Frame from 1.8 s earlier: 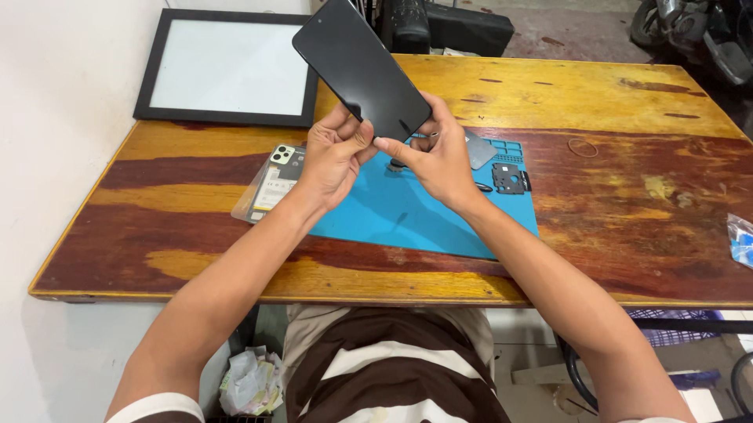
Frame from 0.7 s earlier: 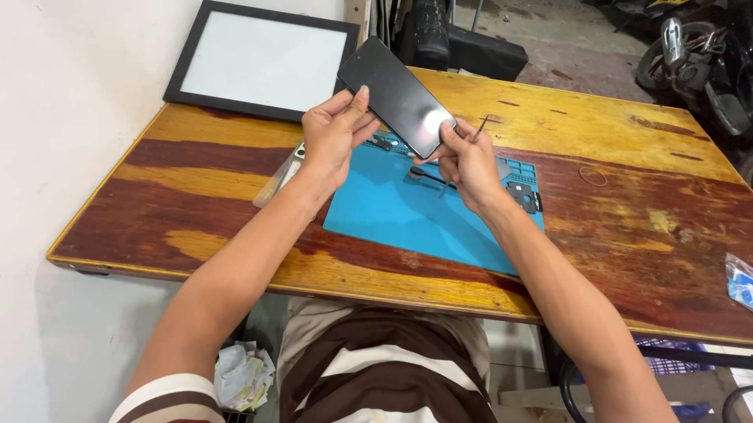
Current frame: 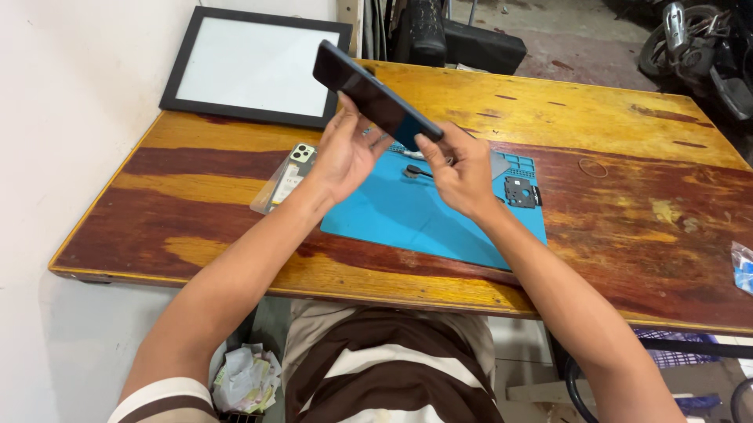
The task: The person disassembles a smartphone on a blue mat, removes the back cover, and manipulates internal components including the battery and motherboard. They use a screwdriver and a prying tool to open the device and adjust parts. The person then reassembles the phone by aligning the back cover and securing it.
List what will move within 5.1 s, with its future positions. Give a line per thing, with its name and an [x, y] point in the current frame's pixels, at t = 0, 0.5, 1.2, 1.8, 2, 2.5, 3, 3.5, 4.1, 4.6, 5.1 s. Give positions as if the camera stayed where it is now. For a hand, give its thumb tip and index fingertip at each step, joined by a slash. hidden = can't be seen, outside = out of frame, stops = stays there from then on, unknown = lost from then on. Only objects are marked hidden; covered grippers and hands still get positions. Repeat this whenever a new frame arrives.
black smartphone with open back: [376, 96] [334, 138] [353, 144] [376, 139] [384, 142] [433, 101] [471, 96] [483, 105] [473, 135] [473, 129] [460, 142]
thin metal prying tool: [452, 159] [382, 221] [382, 208] [382, 199] [405, 182] [466, 136] [494, 130] [490, 135] [487, 143] [485, 148] [472, 154]
left hand: [341, 96]/[377, 96] [306, 103]/[337, 138] [323, 116]/[354, 142] [353, 115]/[380, 143] [361, 114]/[390, 138] [415, 144]/[423, 122] [444, 173]/[440, 139] [418, 141]/[418, 123] [422, 147]/[427, 130] [425, 147]/[431, 125] [420, 143]/[425, 136]
right hand: [415, 141]/[415, 133] [359, 203]/[379, 198] [364, 195]/[390, 202] [373, 182]/[396, 191] [382, 168]/[401, 178] [448, 115]/[455, 135] [488, 108]/[474, 131] [476, 122]/[470, 103] [452, 134]/[449, 128] [454, 134]/[450, 124] [444, 141]/[439, 132]

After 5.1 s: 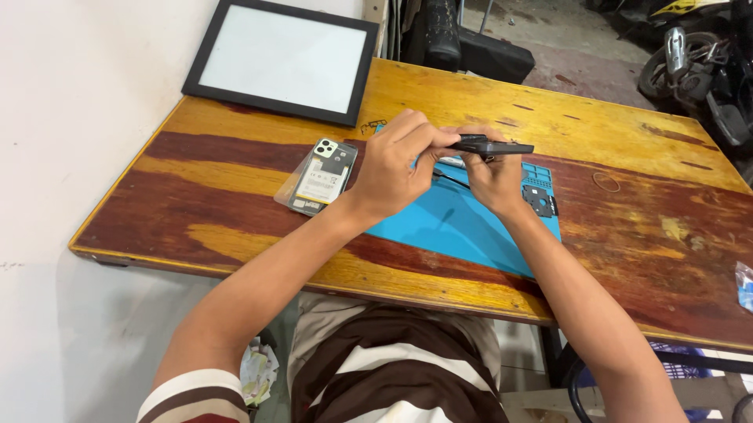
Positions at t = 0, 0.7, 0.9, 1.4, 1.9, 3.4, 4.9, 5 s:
black smartphone with open back: [480, 146] [463, 141] [459, 140] [440, 123] [418, 106] [445, 104] [357, 136] [357, 136]
thin metal prying tool: [488, 159] [483, 166] [481, 169] [476, 175] [467, 181] [497, 146] [422, 192] [416, 197]
left hand: [444, 144]/[452, 137] [449, 145]/[454, 133] [452, 145]/[453, 131] [409, 112]/[405, 89] [411, 120]/[419, 105] [444, 148]/[439, 169] [320, 100]/[367, 130] [325, 95]/[365, 130]
right hand: [460, 144]/[457, 135] [460, 140]/[457, 131] [458, 139]/[460, 132] [454, 141]/[468, 136] [439, 150]/[459, 158] [485, 125]/[465, 158] [397, 185]/[408, 194] [390, 201]/[406, 195]

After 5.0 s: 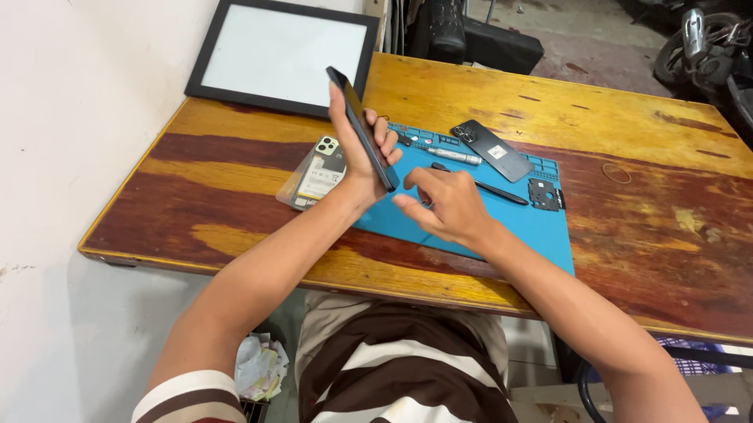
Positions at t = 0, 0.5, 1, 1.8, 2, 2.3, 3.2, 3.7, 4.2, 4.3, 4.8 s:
black smartphone with open back: [362, 129] [381, 139] [384, 137] [374, 140] [376, 141] [379, 143] [375, 137] [399, 153] [413, 151] [413, 156] [394, 198]
thin metal prying tool: [423, 190] [395, 214] [403, 200] [383, 215] [380, 217] [385, 212] [381, 213] [415, 180] [439, 171] [446, 168] [474, 156]
left hand: [329, 88]/[370, 123] [364, 89]/[378, 133] [372, 97]/[376, 140] [353, 91]/[376, 136] [356, 93]/[376, 137] [357, 93]/[385, 143] [359, 94]/[369, 135] [387, 112]/[404, 148] [413, 117]/[417, 139] [421, 126]/[412, 154] [417, 231]/[404, 178]
right hand: [396, 194]/[413, 188] [388, 199]/[409, 196] [389, 195]/[411, 195] [379, 202]/[403, 200] [380, 204]/[404, 203] [375, 208]/[403, 201] [379, 204]/[400, 202] [402, 180]/[422, 181] [421, 166]/[436, 176] [430, 160]/[447, 168] [445, 168]/[467, 160]

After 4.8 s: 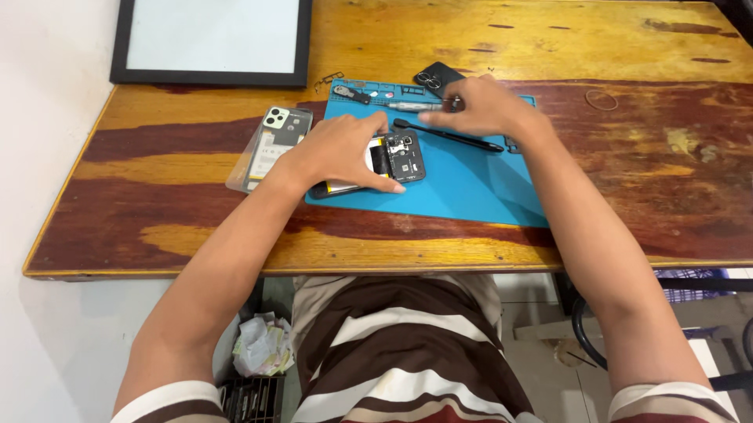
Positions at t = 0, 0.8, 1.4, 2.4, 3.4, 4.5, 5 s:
black smartphone with open back: [367, 165] [384, 173] [332, 108] [336, 98] [336, 103] [347, 103] [346, 102]
thin metal prying tool: [454, 103] [506, 84] hidden hidden hidden hidden hidden
silver precision screwdriver: [414, 106] [414, 106] [393, 117] [375, 88] [380, 92] [413, 98] [413, 96]
left hand: [396, 198]/[377, 140] [412, 189]/[387, 145] [319, 45]/[326, 103] [328, 45]/[342, 87] [328, 47]/[345, 89] [355, 68]/[342, 89] [356, 68]/[340, 89]
right hand: [422, 121]/[448, 109] [491, 85]/[498, 79] [418, 116]/[418, 95] [402, 88]/[397, 74] [399, 92]/[400, 75] [410, 85]/[427, 96] [411, 97]/[427, 83]

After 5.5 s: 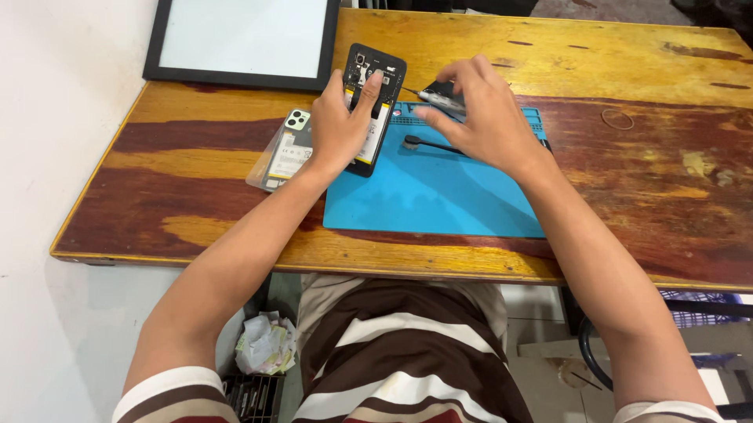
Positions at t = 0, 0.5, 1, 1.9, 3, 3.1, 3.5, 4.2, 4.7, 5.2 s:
silver precision screwdriver: [440, 100] [427, 99] [425, 100] [438, 105] [432, 104] [432, 101] [430, 95] [412, 105] hidden hidden
left hand: [380, 76]/[364, 96] [379, 77]/[362, 96] [379, 80]/[361, 97] [381, 79]/[362, 103] [381, 79]/[364, 101] [378, 76]/[364, 101] [375, 68]/[360, 87] [390, 80]/[365, 90] [388, 76]/[374, 82] [352, 57]/[384, 81]
right hand: [429, 109]/[446, 95] [428, 97]/[442, 102] [426, 99]/[440, 103] [427, 116]/[450, 97] [428, 105]/[448, 95] [429, 104]/[450, 94] [432, 105]/[451, 96] [420, 108]/[420, 105] [420, 107]/[426, 100] [410, 109]/[428, 118]

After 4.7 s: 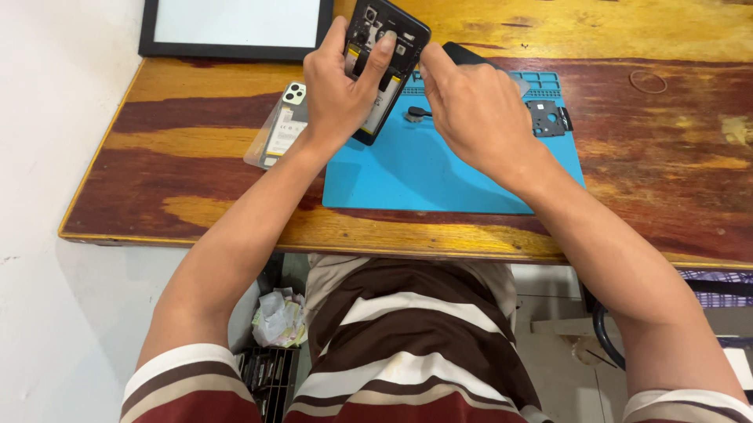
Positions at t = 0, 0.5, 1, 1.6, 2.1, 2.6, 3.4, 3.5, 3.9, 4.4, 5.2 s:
black smartphone with open back: [382, 71] [364, 74] [371, 82] [378, 85] [376, 83] [379, 83] [376, 80] [377, 80] [369, 74] stops
silver precision screwdriver: hidden hidden hidden [408, 59] [412, 61] [421, 78] [426, 69] [425, 68] [442, 75] stops
left hand: [386, 38]/[373, 46] [344, 18]/[384, 45] [361, 29]/[379, 71] [371, 35]/[390, 72] [376, 37]/[383, 63] [391, 52]/[373, 67] [390, 45]/[364, 66] [393, 48]/[364, 69] [384, 35]/[361, 54] [377, 27]/[363, 37] [382, 43]/[362, 57]
right hand: [424, 72]/[431, 64] [412, 76]/[433, 85] [415, 73]/[406, 44] [414, 76]/[409, 53] [419, 76]/[414, 58] [426, 83]/[428, 79] [433, 69]/[428, 96] [430, 69]/[426, 87] [424, 78]/[425, 57] [437, 57]/[433, 99] [435, 59]/[440, 102]

